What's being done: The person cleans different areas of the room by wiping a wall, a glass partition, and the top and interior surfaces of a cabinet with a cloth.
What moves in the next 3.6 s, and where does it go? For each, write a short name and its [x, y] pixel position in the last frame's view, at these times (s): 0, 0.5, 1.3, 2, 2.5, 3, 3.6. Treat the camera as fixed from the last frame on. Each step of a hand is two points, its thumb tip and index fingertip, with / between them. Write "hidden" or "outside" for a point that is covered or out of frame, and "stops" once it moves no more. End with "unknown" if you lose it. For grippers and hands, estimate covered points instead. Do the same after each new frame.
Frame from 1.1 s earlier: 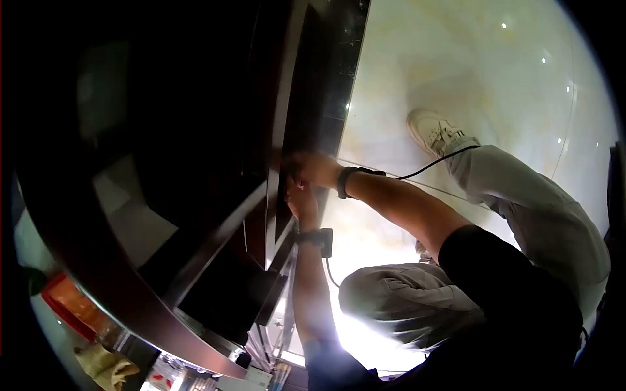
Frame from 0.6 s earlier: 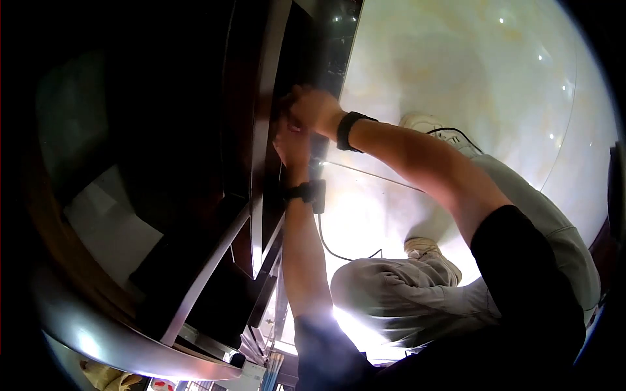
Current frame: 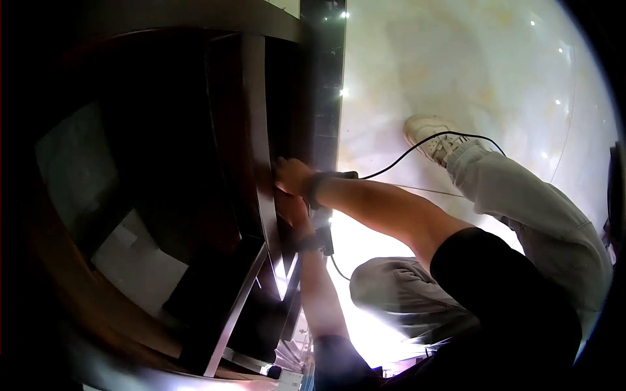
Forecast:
small pinkish-red cloth: [278, 189] [265, 95] [333, 53] [317, 133] [316, 223] [299, 320] [280, 308]
left hand: [290, 181]/[283, 181] [277, 91]/[257, 91] [340, 61]/[324, 51] [322, 141]/[313, 138] [327, 215]/[316, 219] [297, 316]/[290, 320] [268, 316]/[262, 317]
right hand: [278, 187]/[280, 184] [276, 87]/[276, 86] [339, 50]/[325, 46] [320, 131]/[321, 132] [321, 216]/[321, 213] [297, 308]/[288, 311] [265, 303]/[261, 302]

